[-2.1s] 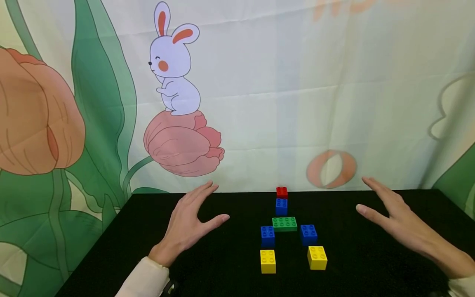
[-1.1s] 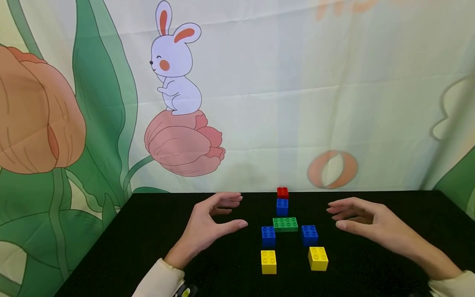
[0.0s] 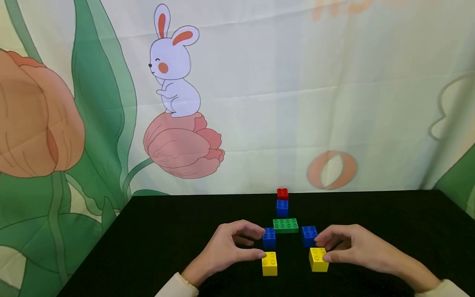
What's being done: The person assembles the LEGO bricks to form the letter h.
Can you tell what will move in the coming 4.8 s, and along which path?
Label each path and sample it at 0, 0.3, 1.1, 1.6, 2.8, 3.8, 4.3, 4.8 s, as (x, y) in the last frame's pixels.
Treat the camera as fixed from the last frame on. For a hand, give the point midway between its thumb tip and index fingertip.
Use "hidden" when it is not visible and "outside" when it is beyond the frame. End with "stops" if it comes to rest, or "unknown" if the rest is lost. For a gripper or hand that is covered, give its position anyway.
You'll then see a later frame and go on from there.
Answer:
yellow square LEGO brick: (318, 260) (318, 259) (319, 259) (319, 260) (311, 242) (282, 243) (272, 249) (270, 251)
left hand: (261, 233) (263, 239) (264, 250) stops
right hand: (314, 240) (315, 243) (317, 246) (317, 246) (309, 229) (283, 231) (273, 236) (271, 238)

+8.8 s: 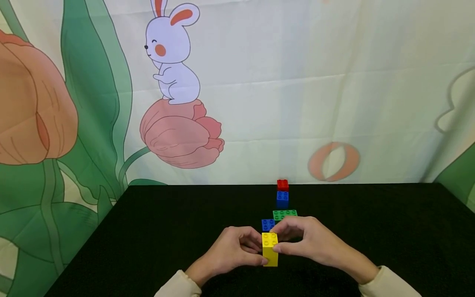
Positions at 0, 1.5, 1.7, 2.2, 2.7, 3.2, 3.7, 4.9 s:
yellow square LEGO brick: (271, 260) (261, 240) (258, 235) (251, 226) (248, 224) (245, 223) (242, 223) (241, 227)
yellow square LEGO brick: (270, 244) (259, 225) (256, 220) (248, 212) (245, 210) (242, 210) (240, 210) (240, 214)
left hand: (262, 242) (253, 227) (251, 223) (244, 216) (241, 213) (239, 212) (237, 212) (236, 215)
right hand: (271, 232) (285, 212) (288, 210) (303, 207) (307, 209) (305, 215) (305, 218) unknown

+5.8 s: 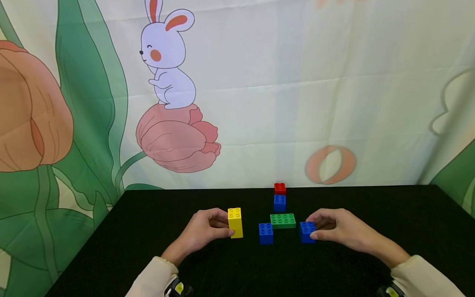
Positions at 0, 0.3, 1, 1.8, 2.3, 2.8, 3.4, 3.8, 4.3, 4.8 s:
blue square LEGO brick: (266, 233) (266, 233) (266, 233) (266, 233) (266, 233) (267, 232) (268, 234) (276, 235) (288, 230) (296, 222)
left hand: (232, 218) (233, 214) (245, 200) (262, 221) (262, 224) (262, 225) (262, 225) (269, 225) (280, 219) (288, 212)

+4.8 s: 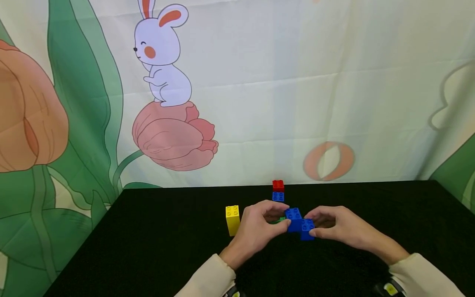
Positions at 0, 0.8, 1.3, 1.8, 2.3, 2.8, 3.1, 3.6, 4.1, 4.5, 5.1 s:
blue square LEGO brick: (294, 219) (304, 217) stops
left hand: (286, 209) (294, 207) stops

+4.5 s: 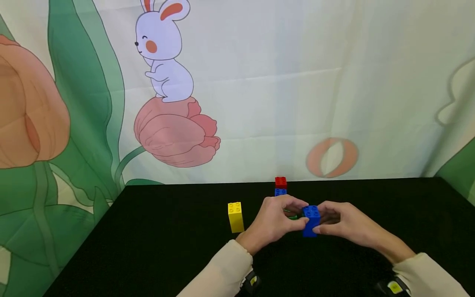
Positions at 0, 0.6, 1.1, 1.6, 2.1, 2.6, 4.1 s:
yellow square LEGO brick: (237, 227) (237, 227) (237, 227) (237, 227) (237, 227) (237, 226) (252, 228)
yellow square LEGO brick: (235, 213) (235, 213) (235, 213) (235, 213) (235, 213) (235, 212) (249, 214)
left hand: (302, 208) (301, 205) (271, 192) (241, 192) (232, 199) (232, 207) (245, 213)

